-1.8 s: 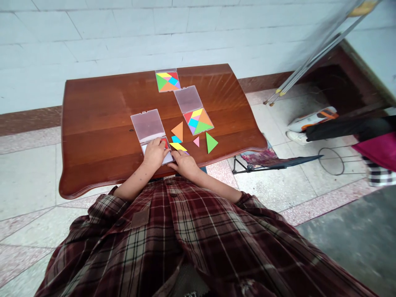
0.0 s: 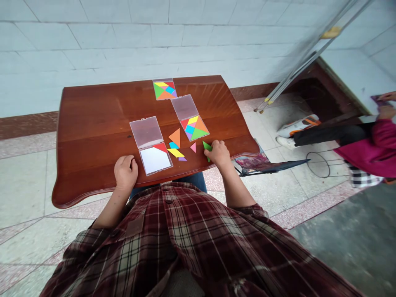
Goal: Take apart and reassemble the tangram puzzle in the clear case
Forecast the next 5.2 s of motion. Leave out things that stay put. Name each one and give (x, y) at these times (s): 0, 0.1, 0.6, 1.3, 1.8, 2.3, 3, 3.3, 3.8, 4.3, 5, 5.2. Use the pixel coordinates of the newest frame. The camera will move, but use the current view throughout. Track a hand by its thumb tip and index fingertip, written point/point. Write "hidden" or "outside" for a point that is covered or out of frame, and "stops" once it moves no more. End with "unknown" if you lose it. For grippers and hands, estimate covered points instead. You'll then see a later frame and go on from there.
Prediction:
large green triangle tangram piece: (207, 148) (207, 147) (210, 148) (153, 156) (148, 161) stops
yellow parallelogram tangram piece: (176, 153) (176, 153) (176, 153) (176, 153) (176, 153) (176, 153) (176, 153) (176, 153) (176, 153) (174, 148) (148, 151) (149, 151)
left hand: (133, 161)/(135, 158) (133, 161)/(135, 158) (133, 160)/(135, 158) (138, 161)/(140, 159) (141, 163)/(144, 160) (142, 163)/(145, 160) (139, 163)/(143, 157) (138, 162)/(142, 155) (138, 162)/(141, 157) (139, 162)/(142, 158) stops
right hand: (206, 151)/(211, 147) (208, 150)/(211, 147) (209, 153)/(213, 146) (159, 154)/(160, 153) (154, 155)/(154, 156) (156, 159)/(154, 160) (178, 148)/(175, 148) (201, 144)/(198, 143) (188, 144)/(188, 142) (176, 153)/(178, 152) (155, 152)/(154, 152) (157, 153)/(153, 146)

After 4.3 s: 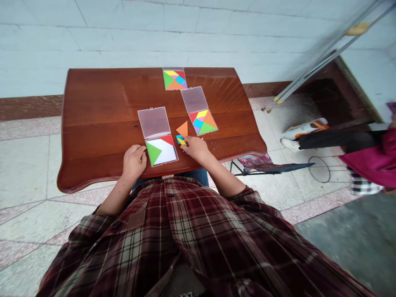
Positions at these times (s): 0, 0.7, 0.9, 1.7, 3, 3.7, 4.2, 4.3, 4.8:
yellow parallelogram tangram piece: (182, 141) (154, 142) stops
right hand: (182, 146)/(184, 146) (161, 144)/(159, 144) (162, 144)/(158, 138) (162, 146)/(161, 143) (165, 143)/(164, 140) (187, 134)/(186, 132) (198, 140)/(198, 137) (189, 137)/(190, 133) (180, 132)/(187, 125)

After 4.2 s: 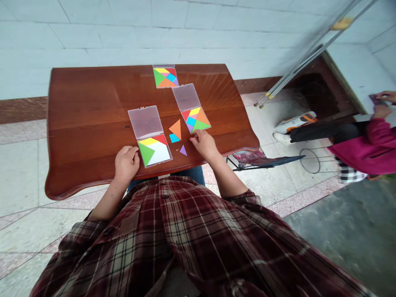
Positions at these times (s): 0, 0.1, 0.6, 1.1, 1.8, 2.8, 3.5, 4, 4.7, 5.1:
large orange triangle tangram piece: (176, 129) (176, 129) (176, 127) (179, 122) (166, 150) (162, 157) (168, 144) (158, 156) stops
left hand: (136, 154)/(140, 150) (136, 153)/(139, 150) (136, 154)/(140, 150) (135, 154)/(139, 150) (136, 154)/(140, 150) (153, 162)/(155, 158) (147, 155)/(148, 152) (138, 157)/(140, 153) stops
right hand: (192, 139)/(191, 136) (183, 136)/(184, 131) (173, 132)/(180, 124) (184, 127)/(183, 123) (169, 148)/(172, 147) (162, 159)/(166, 158) (170, 148)/(173, 149) (162, 149)/(157, 153) stops

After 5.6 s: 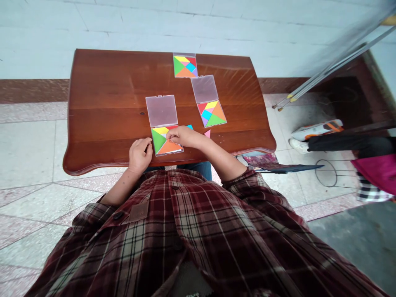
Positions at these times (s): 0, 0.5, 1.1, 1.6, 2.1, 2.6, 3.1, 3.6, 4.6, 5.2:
right hand: (173, 140)/(168, 143) (173, 141)/(168, 143) (171, 155)/(168, 143) (174, 149)/(167, 140) (174, 151)/(167, 143) (214, 134)/(211, 131) (206, 136)/(205, 133) stops

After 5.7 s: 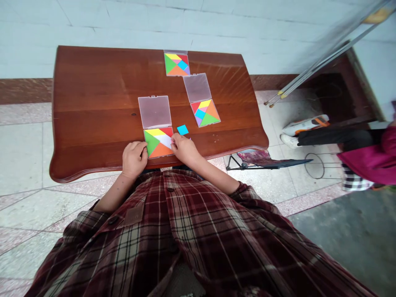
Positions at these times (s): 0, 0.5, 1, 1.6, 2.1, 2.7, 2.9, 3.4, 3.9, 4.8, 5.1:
small pink triangle tangram piece: (174, 143) (194, 134) (197, 135) (200, 137) (186, 134) (171, 141) (170, 146) stops
right hand: (174, 144)/(171, 143) (195, 133)/(194, 133) (187, 146)/(187, 139) (200, 137)/(203, 134) (185, 138)/(185, 134) (171, 141)/(170, 143) (171, 146)/(168, 146) (173, 147)/(171, 151) (194, 135)/(192, 135) (191, 146)/(190, 143) (191, 146)/(190, 144)

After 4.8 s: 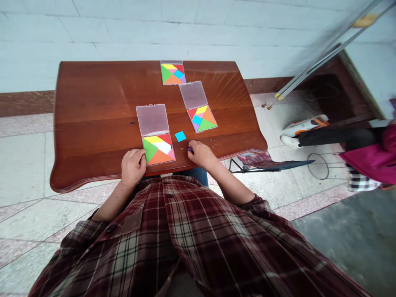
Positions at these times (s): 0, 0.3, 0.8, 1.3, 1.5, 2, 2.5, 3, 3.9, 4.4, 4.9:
small purple triangle tangram piece: (190, 149) (191, 149) (186, 145) (183, 148) stops

